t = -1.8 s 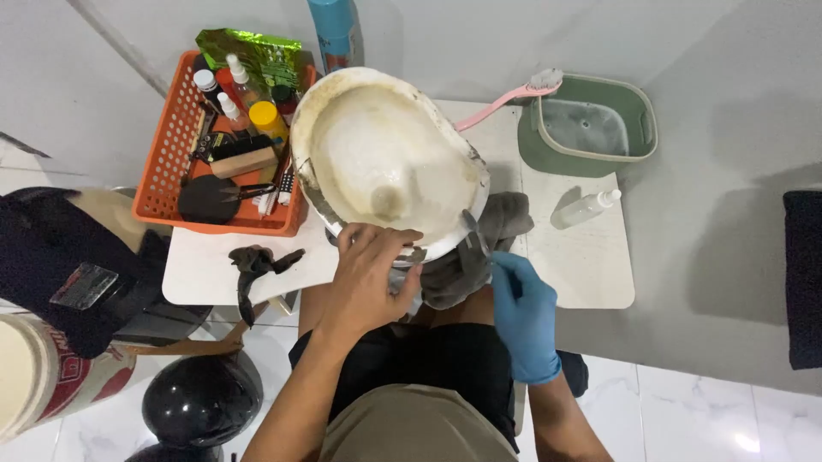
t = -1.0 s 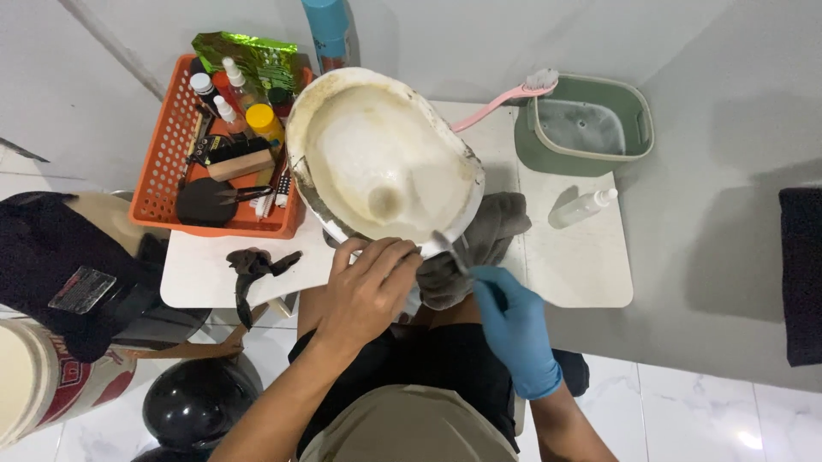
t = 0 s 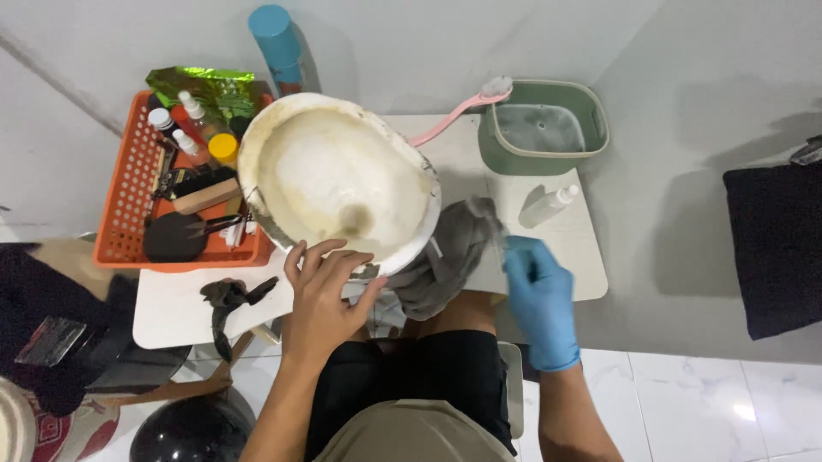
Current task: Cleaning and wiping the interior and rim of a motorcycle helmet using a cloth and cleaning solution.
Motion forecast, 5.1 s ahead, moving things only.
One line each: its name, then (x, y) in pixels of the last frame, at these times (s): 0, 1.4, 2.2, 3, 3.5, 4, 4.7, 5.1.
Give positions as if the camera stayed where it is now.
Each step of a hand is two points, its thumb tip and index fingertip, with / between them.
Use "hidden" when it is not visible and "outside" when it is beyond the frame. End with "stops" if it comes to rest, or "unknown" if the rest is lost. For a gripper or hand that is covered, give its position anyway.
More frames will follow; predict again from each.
small clear toothbrush with dark bristles: (503, 244) (565, 142) (425, 269) (451, 248) (471, 236) (478, 231) (434, 274) (452, 254)
right hand: (512, 256)/(508, 250) (573, 148)/(564, 149) (439, 282)/(435, 277) (465, 251)/(461, 246) (479, 239)/(471, 230) (483, 236)/(481, 223) (446, 286)/(443, 280) (465, 271)/(461, 264)

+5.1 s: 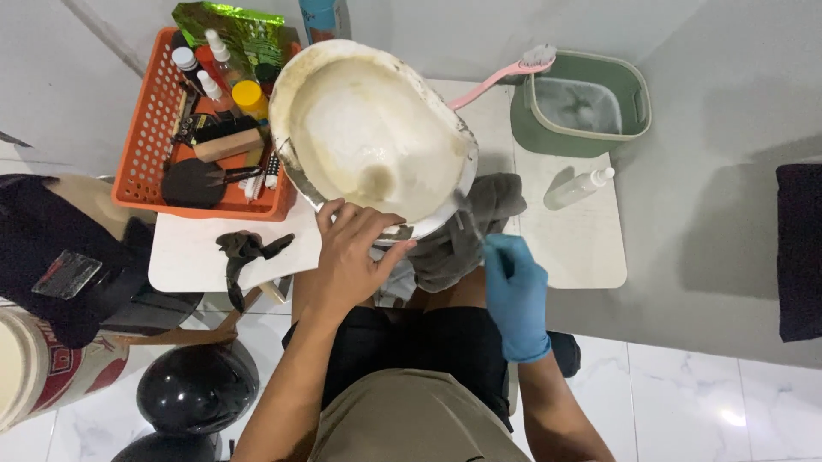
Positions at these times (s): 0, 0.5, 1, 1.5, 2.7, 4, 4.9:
small clear toothbrush with dark bristles: (477, 228) (473, 232) (468, 237) (454, 247) (452, 250) (454, 257) (640, 166)
left hand: (414, 240)/(403, 224) (413, 240)/(404, 226) (417, 240)/(408, 225) (414, 239)/(408, 224) (417, 240)/(409, 226) (417, 242)/(408, 229) (437, 248)/(433, 212)
right hand: (488, 247)/(485, 240) (485, 246)/(480, 242) (480, 252)/(478, 247) (465, 259)/(462, 256) (464, 264)/(461, 259) (462, 265)/(458, 260) (645, 172)/(650, 165)

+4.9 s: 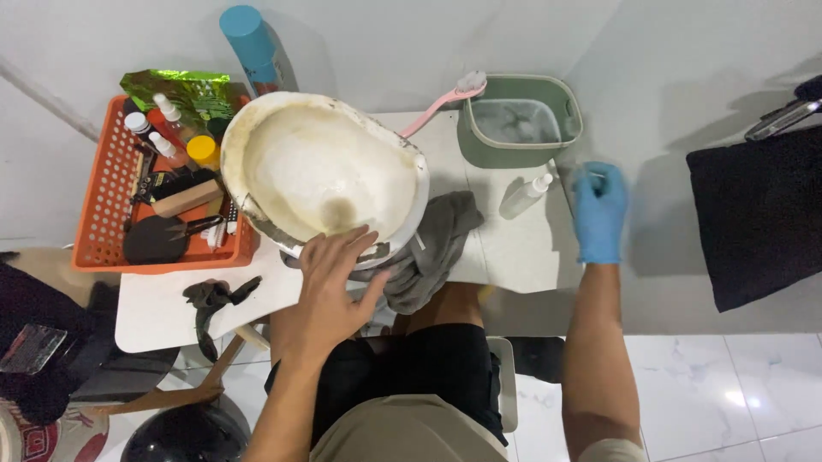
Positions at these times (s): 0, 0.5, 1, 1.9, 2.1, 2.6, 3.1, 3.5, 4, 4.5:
white helmet shell: (325, 180) (323, 186) (315, 190) stops
small clear toothbrush with dark bristles: (577, 167) (546, 164) (543, 164) (543, 164) (543, 164) (543, 164) (543, 164) (543, 164) (543, 164) (552, 164)
clear spray bottle with white nozzle: (525, 196) (525, 196) (534, 197) (423, 259) (412, 264) (371, 290) (427, 242) (477, 186) (507, 167) (499, 172)
left hand: (388, 269)/(378, 235) (364, 270)/(373, 244) (342, 279)/(350, 257) (350, 274)/(350, 263) (351, 274)/(350, 263) (346, 274)/(342, 249) (347, 274)/(339, 253) (349, 275)/(337, 255) (352, 279)/(338, 257) (349, 279)/(335, 261)
right hand: (580, 172)/(583, 166) (546, 180)/(545, 176) (514, 193)/(552, 164) (412, 263)/(408, 233) (400, 268)/(394, 239) (359, 293)/(341, 261) (415, 242)/(412, 214) (462, 185)/(473, 154) (492, 159)/(510, 142) (547, 169)/(550, 164)

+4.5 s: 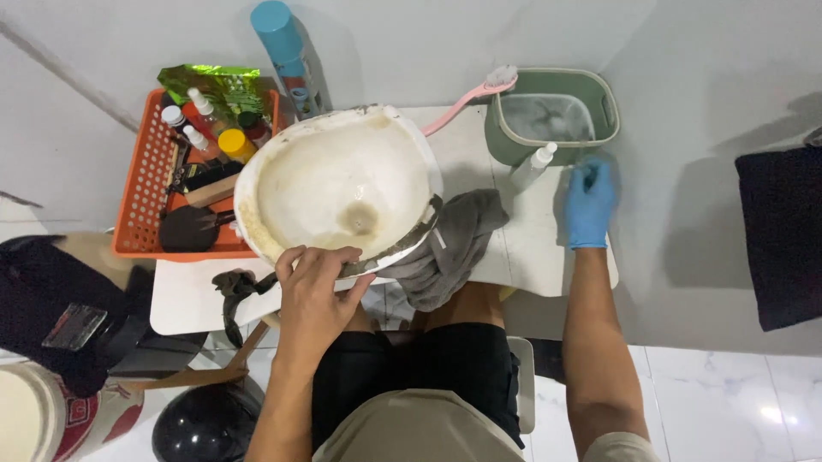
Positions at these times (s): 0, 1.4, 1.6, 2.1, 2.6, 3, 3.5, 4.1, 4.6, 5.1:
small clear toothbrush with dark bristles: (584, 163) (460, 222) (443, 243) (420, 269) (438, 257) (445, 245) (449, 244) (441, 253) (448, 249) (452, 241)
left hand: (370, 276)/(357, 258) (364, 265)/(358, 252) (372, 266)/(362, 253) (373, 268)/(365, 254) (380, 263)/(371, 253) (383, 263)/(375, 252) stops
right hand: (579, 169)/(583, 163) (475, 237)/(471, 226) (458, 247)/(452, 240) (430, 271)/(424, 268) (443, 261)/(441, 265) (456, 251)/(450, 249) (461, 253)/(453, 252) (454, 258)/(449, 261) (459, 259)/(451, 258) (461, 252)/(455, 249)

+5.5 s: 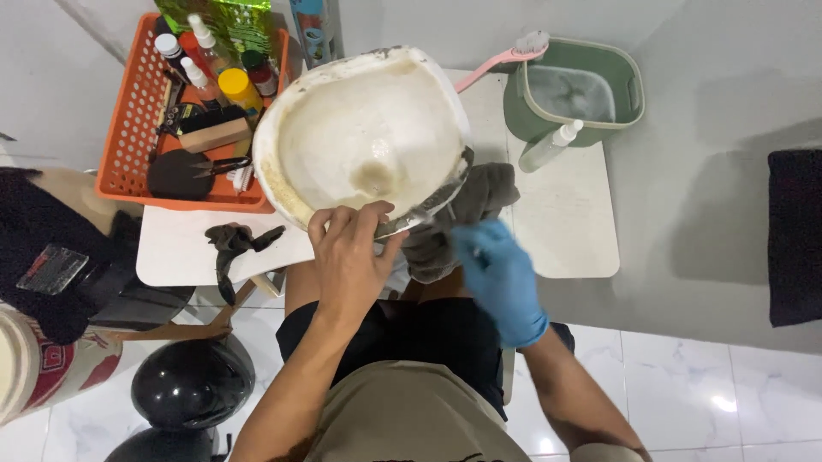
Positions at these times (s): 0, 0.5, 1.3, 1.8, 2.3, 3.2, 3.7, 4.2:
small clear toothbrush with dark bristles: (448, 232) (447, 228) (446, 228) (459, 225) (483, 202) (466, 221) (459, 223) (477, 207)
right hand: (458, 242)/(454, 235) (457, 239)/(452, 235) (456, 240)/(451, 234) (471, 233)/(467, 237) (495, 212)/(488, 207) (477, 231)/(476, 234) (469, 237)/(468, 230) (488, 219)/(482, 212)

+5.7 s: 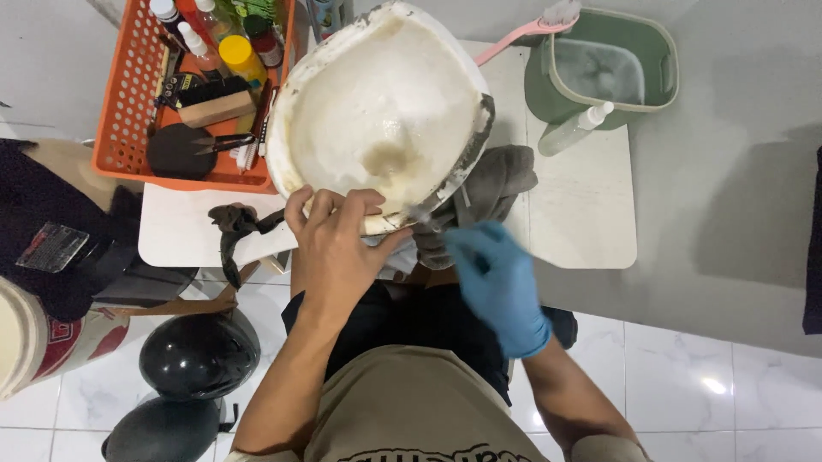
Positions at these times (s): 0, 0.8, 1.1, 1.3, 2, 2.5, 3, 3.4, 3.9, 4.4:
small clear toothbrush with dark bristles: (441, 234) (431, 242) (432, 237) (455, 223) (450, 184) (409, 165) (459, 221) (473, 205) (478, 201) (476, 192)
left hand: (402, 229)/(379, 205) (401, 229)/(380, 206) (404, 227)/(379, 205) (407, 227)/(382, 207) (411, 229)/(388, 218) (411, 226)/(383, 223) (409, 229)/(379, 218) (411, 228)/(377, 220) (408, 229)/(373, 222) (407, 227)/(367, 218)
right hand: (449, 248)/(445, 234) (439, 253)/(436, 245) (439, 250)/(437, 242) (460, 232)/(460, 225) (461, 194)/(462, 189) (425, 168)/(430, 164) (469, 233)/(465, 222) (484, 215)/(476, 206) (487, 210)/(484, 200) (492, 206)/(487, 193)

